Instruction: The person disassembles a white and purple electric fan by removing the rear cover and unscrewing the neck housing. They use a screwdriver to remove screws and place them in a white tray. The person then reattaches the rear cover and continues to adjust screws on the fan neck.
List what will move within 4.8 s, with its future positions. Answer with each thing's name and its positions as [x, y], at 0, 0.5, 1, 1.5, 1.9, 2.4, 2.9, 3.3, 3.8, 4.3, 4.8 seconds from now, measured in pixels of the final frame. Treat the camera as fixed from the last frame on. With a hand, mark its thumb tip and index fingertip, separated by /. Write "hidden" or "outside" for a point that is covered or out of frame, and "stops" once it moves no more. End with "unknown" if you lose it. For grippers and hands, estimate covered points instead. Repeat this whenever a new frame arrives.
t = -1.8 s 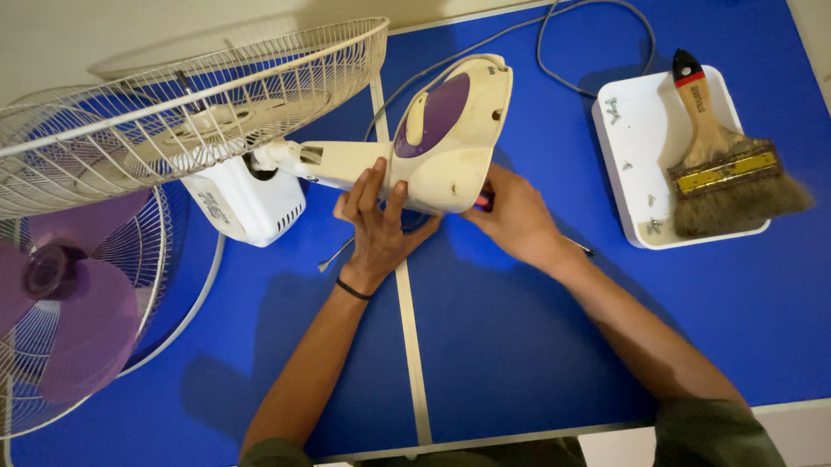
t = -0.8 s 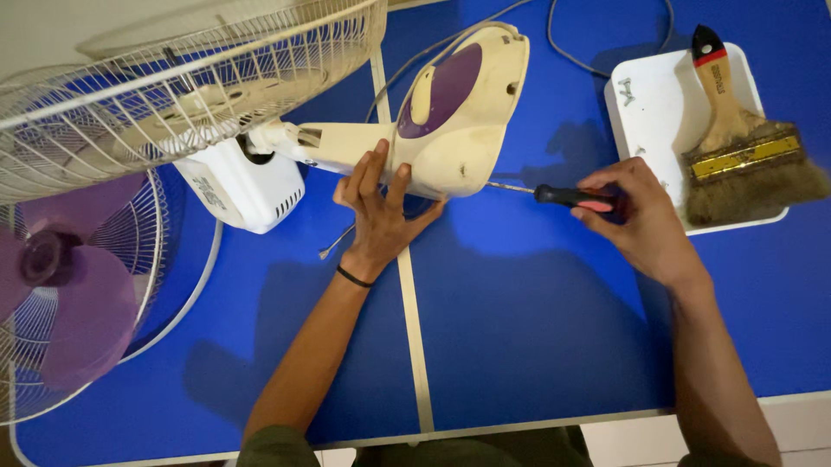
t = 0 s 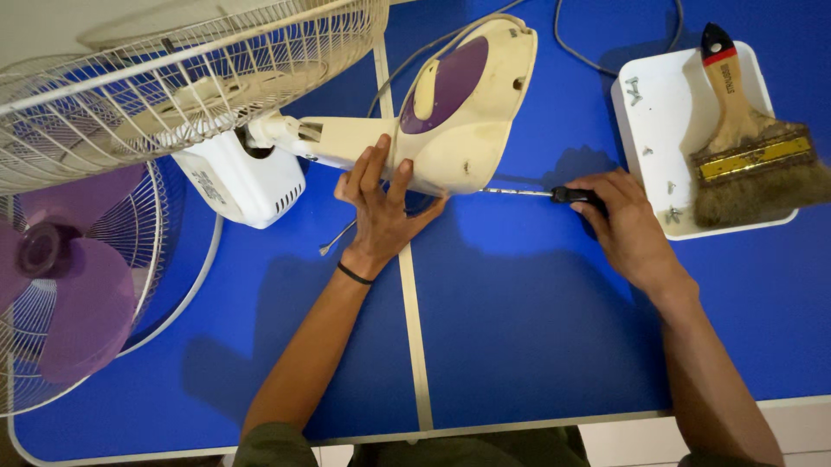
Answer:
right hand: [578, 207]/[574, 186] [571, 208]/[568, 187] [571, 206]/[567, 186] [569, 208]/[564, 187] [570, 206]/[563, 189] [569, 206]/[561, 186] [568, 205]/[560, 185] [565, 210]/[572, 187] [562, 214]/[576, 174] [570, 201]/[566, 184] [562, 211]/[574, 180]

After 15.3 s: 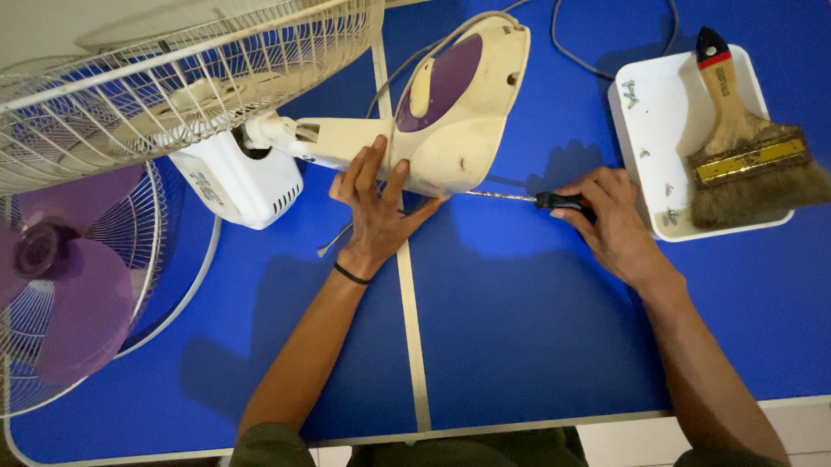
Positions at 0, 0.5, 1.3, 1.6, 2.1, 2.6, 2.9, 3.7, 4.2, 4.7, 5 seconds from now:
left hand: [446, 199]/[404, 163] [444, 196]/[404, 163] [443, 194]/[403, 161] [445, 197]/[404, 160] [444, 196]/[404, 159] [444, 197]/[404, 161] [443, 194]/[403, 159] [445, 198]/[404, 160] [443, 196]/[406, 161] [447, 200]/[422, 163] [452, 201]/[417, 162]
right hand: [555, 217]/[558, 197] [550, 220]/[561, 193] [551, 214]/[560, 190] [550, 216]/[555, 194] [549, 215]/[558, 193] [549, 217]/[554, 194] [544, 215]/[554, 192] [542, 222]/[553, 200] [542, 223]/[556, 203] [551, 224]/[563, 201] [561, 224]/[574, 203]

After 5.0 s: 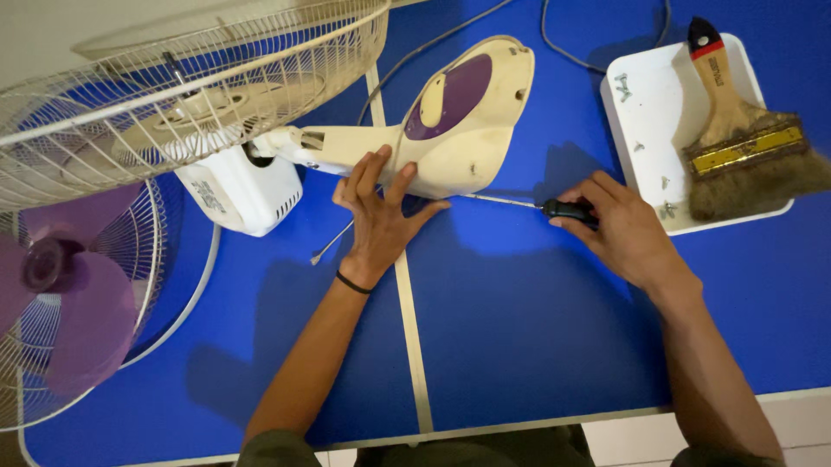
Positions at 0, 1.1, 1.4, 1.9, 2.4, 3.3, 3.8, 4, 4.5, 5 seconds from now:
black and red screwdriver: [551, 208] [824, 192] [786, 229] [768, 230] [771, 232] [717, 161] [722, 173] [727, 170] [670, 98] [586, 39]
small silver screw: hidden hidden hidden hidden hidden [652, 159] [658, 165] [664, 159] [589, 101] [525, 32]
left hand: [447, 204]/[411, 166] [627, 220]/[652, 206] [666, 193]/[679, 173] [669, 195]/[691, 156] [673, 197]/[699, 147] [653, 174]/[648, 156] [649, 174]/[651, 157] [643, 177]/[648, 155] [590, 72]/[589, 18] [529, 9]/[525, 11]
right hand: [554, 225]/[567, 204] [790, 151]/[797, 141] [696, 189]/[704, 169] [685, 186]/[702, 175] [687, 189]/[706, 177] [662, 163]/[668, 155] [657, 183]/[661, 163] [654, 182]/[663, 156] [601, 114]/[609, 98] [530, 44]/[535, 31]

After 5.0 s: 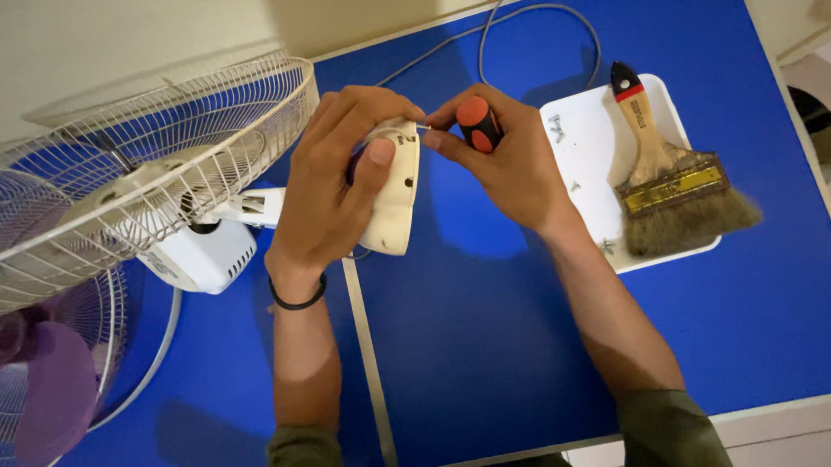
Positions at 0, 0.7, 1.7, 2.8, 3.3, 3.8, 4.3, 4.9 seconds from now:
black and red screwdriver: [482, 131] [484, 143] [478, 142] [478, 142] [478, 145] [476, 144] [474, 145] [509, 165]
left hand: [395, 138]/[407, 123] [395, 215]/[424, 152] [427, 190]/[443, 142] [429, 178]/[438, 130] [426, 177]/[435, 130] stops
right hand: [428, 138]/[434, 124] [434, 159]/[440, 149] [434, 146]/[431, 128] [430, 142]/[436, 126] [433, 143]/[431, 128] [431, 143]/[429, 130] [429, 145]/[427, 132] [479, 121]/[464, 99]

